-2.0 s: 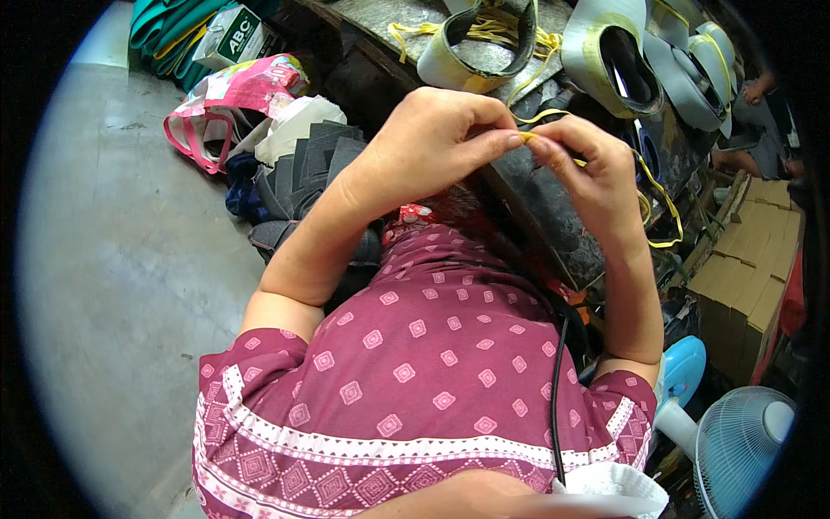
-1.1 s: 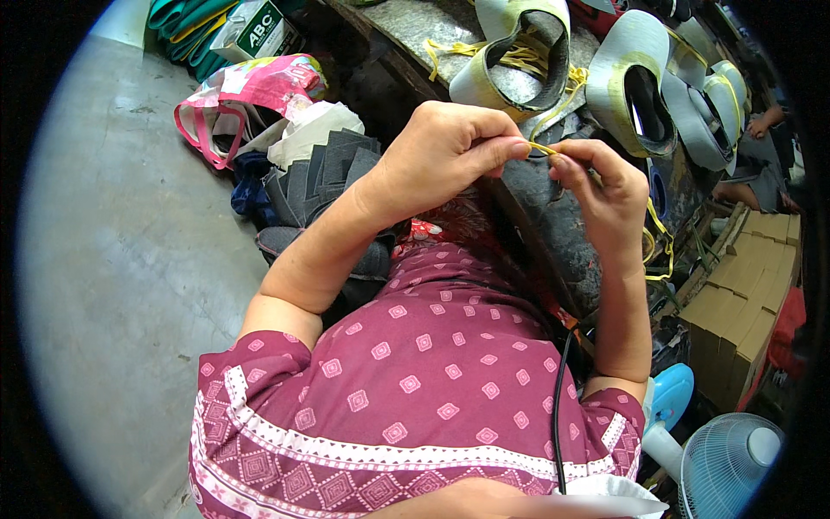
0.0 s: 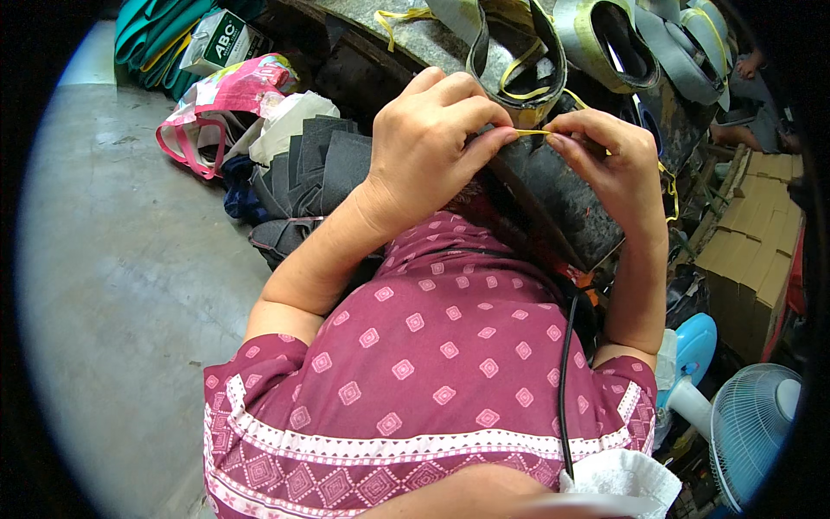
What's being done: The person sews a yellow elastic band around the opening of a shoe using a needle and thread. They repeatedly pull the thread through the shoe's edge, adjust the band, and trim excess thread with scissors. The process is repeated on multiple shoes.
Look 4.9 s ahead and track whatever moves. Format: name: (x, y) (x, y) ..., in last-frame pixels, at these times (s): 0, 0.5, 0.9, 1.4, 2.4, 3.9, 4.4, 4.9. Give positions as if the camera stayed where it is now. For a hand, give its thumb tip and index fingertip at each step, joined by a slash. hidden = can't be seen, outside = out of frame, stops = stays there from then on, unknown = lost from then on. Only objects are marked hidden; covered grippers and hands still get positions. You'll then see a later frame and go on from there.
gray shoe upper with black lining: (512, 58) (518, 62) (517, 62) (525, 51) (496, 52) (496, 70) (498, 73) (488, 76)
thin yellow band: (542, 131) (547, 115) (540, 113) (547, 104) (519, 86) (530, 68) (515, 78) (505, 81)
left hand: (504, 132)/(498, 119) (496, 119)/(483, 112) (491, 117)/(477, 111) (539, 117)/(534, 89) (473, 118)/(464, 110) (471, 132)/(483, 101) (471, 146)/(479, 110) (472, 150)/(474, 105)
right hand: (553, 139)/(556, 126) (565, 112)/(570, 108) (559, 108)/(563, 99) (553, 107)/(559, 98) (539, 81)/(546, 75) (561, 39)/(550, 18) (531, 53)/(519, 32) (518, 67)/(508, 46)

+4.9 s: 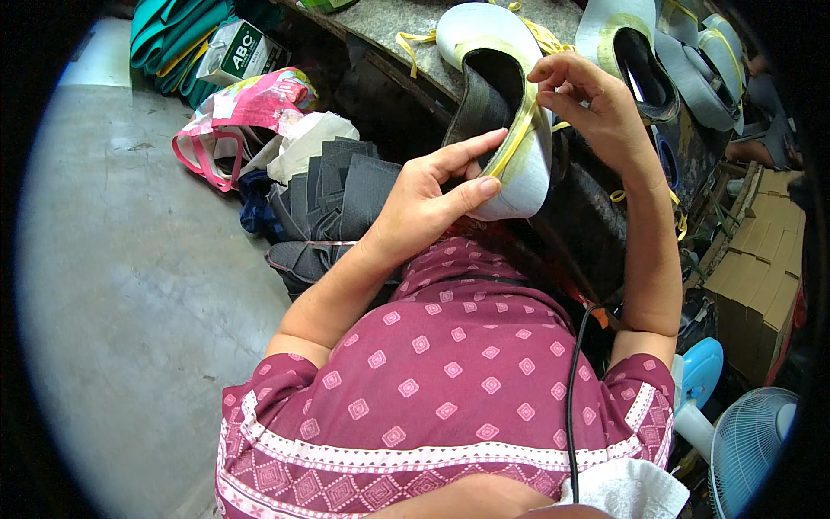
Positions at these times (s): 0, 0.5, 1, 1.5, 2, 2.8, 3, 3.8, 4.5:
gray shoe upper with black lining: (512, 110) (507, 114) (520, 113) (527, 115) (527, 119) (524, 119) (527, 115) (527, 125) (548, 136)
thin yellow band: (529, 114) (525, 116) (536, 98) (552, 93) (547, 113) (552, 115) (557, 121) (548, 149) (571, 156)
left hand: (495, 186)/(497, 138) (496, 190)/(499, 142) (499, 176)/(505, 135) (500, 172)/(511, 136) (506, 184)/(515, 147) (487, 194)/(495, 161) (500, 196)/(506, 158) (521, 185)/(526, 154) (529, 180)/(540, 151)
right hand: (542, 99)/(532, 77) (532, 99)/(524, 74) (538, 188)/(547, 145) (652, 130)/(656, 111) (563, 135)/(558, 106) (575, 174)/(584, 112) (572, 168)/(585, 105) (568, 137)/(566, 89) (606, 172)/(614, 118)

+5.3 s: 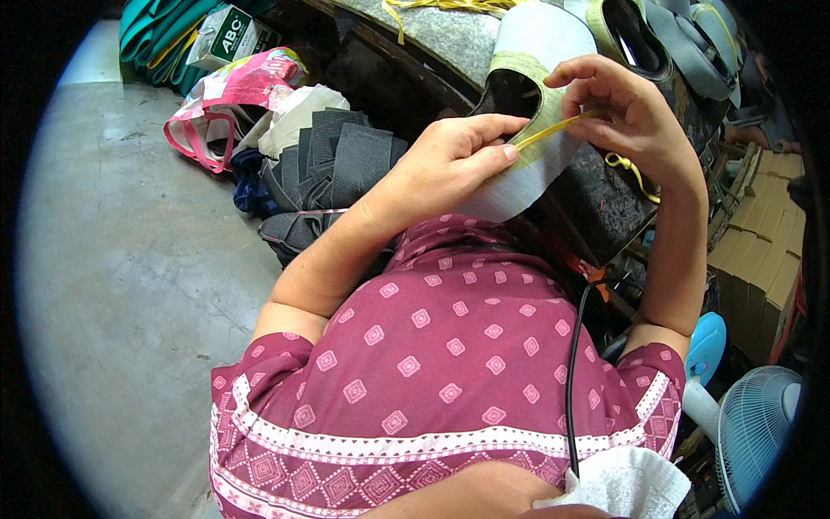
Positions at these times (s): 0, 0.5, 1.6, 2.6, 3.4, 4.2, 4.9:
gray shoe upper with black lining: (534, 110) (536, 109) (536, 114) (536, 125) (560, 94) (551, 106) (537, 106)
thin yellow band: (558, 126) (552, 122) (548, 123) (557, 135) (588, 118) (579, 139) (567, 122)
left hand: (517, 153)/(529, 131) (522, 151)/(529, 134) (531, 148)/(530, 137) (528, 150)/(524, 137) (540, 127)/(550, 106) (538, 143)/(533, 129) (526, 149)/(529, 132)
right hand: (571, 120)/(550, 76) (564, 118)/(546, 79) (564, 113)/(542, 79) (563, 146)/(552, 102) (602, 119)/(602, 77) (596, 138)/(583, 90) (581, 115)/(575, 83)

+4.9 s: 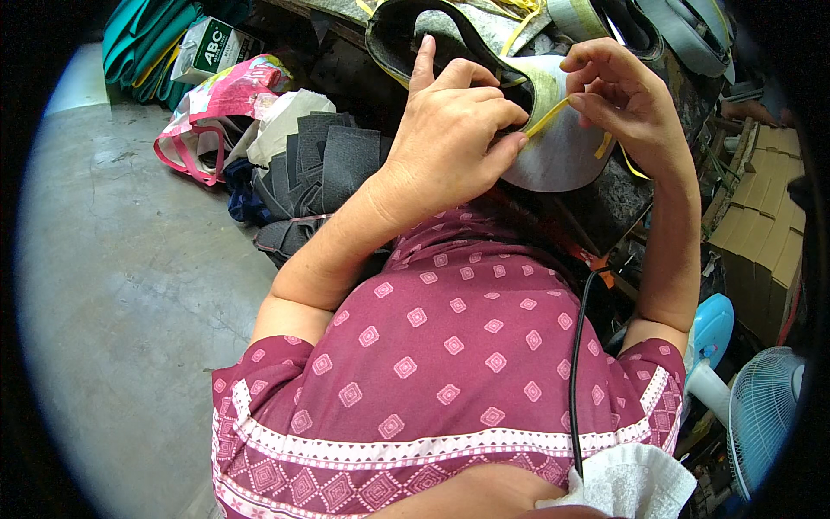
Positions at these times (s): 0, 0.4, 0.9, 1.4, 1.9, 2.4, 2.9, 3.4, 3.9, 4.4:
gray shoe upper with black lining: (525, 93) (526, 92) (525, 98) (520, 93) (517, 97) (514, 98) (509, 96) (530, 98) (517, 146) (517, 146)
thin yellow band: (558, 109) (550, 112) (559, 119) (544, 116) (539, 115) (532, 111) (521, 112) (571, 135) (534, 132) (528, 129)
left hand: (516, 140)/(518, 122) (518, 146)/(516, 130) (515, 147)/(512, 129) (524, 143)/(508, 131) (520, 147)/(507, 133) (524, 139)/(507, 129) (523, 139)/(502, 131) (535, 142)/(516, 129) (503, 145)/(503, 122) (501, 147)/(497, 127)
right hand: (573, 100)/(564, 67) (562, 103)/(551, 67) (575, 114)/(565, 75) (559, 104)/(543, 66) (551, 103)/(529, 70) (546, 102)/(525, 70) (532, 103)/(507, 71) (562, 144)/(547, 84) (552, 130)/(541, 92) (541, 115)/(532, 88)

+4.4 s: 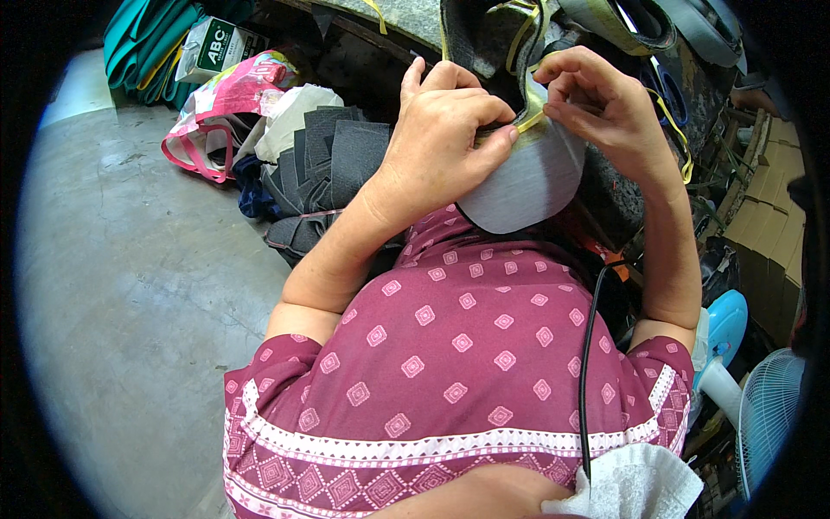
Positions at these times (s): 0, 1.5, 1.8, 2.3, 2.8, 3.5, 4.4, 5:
gray shoe upper with black lining: (525, 136) (566, 161) (542, 142) (538, 126) (541, 126) (535, 119) (558, 130) (560, 138)
thin yellow band: (536, 118) (590, 119) (560, 124) (541, 107) (547, 107) (586, 128) (589, 123) (580, 130)
left hand: (509, 137)/(504, 117) (554, 153)/(555, 129) (524, 132)/(524, 120) (514, 127)/(516, 111) (526, 125)/(524, 116) (502, 128)/(503, 105) (549, 143)/(555, 118) (548, 144)/(551, 112)
right hand: (549, 104)/(538, 76) (604, 108)/(601, 71) (582, 118)/(574, 88) (559, 98)/(546, 72) (560, 98)/(552, 73) (653, 113)/(637, 74) (616, 79)/(604, 26) (600, 135)/(579, 78)

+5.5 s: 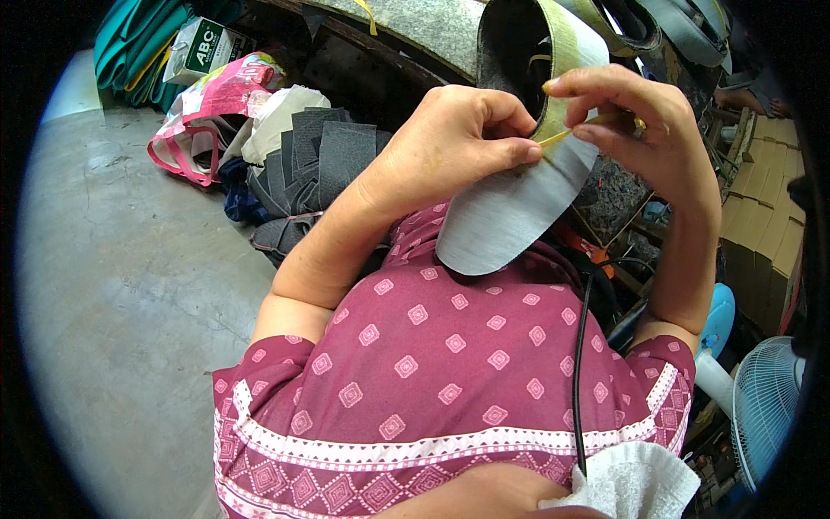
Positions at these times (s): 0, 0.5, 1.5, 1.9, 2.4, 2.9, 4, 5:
gray shoe upper with black lining: (545, 145) (544, 146) (536, 135) (536, 138) (530, 125) (532, 109) (579, 101) (569, 114)
thin yellow band: (563, 135) (551, 122) (545, 110) (541, 104) (573, 82) (577, 83) (611, 83) (592, 89)
left hand: (532, 156)/(525, 138) (534, 143)/(528, 138) (527, 133)/(519, 138) (535, 131)/(516, 139) (529, 125)/(516, 135) (527, 124)/(513, 103) (577, 119)/(584, 99) (539, 62)/(547, 56)
right hand: (582, 133)/(552, 84) (561, 111)/(544, 70) (559, 101)/(538, 57) (554, 98)/(532, 59) (566, 95)/(568, 19) (585, 134)/(604, 57) (599, 115)/(657, 41) (596, 120)/(652, 49)

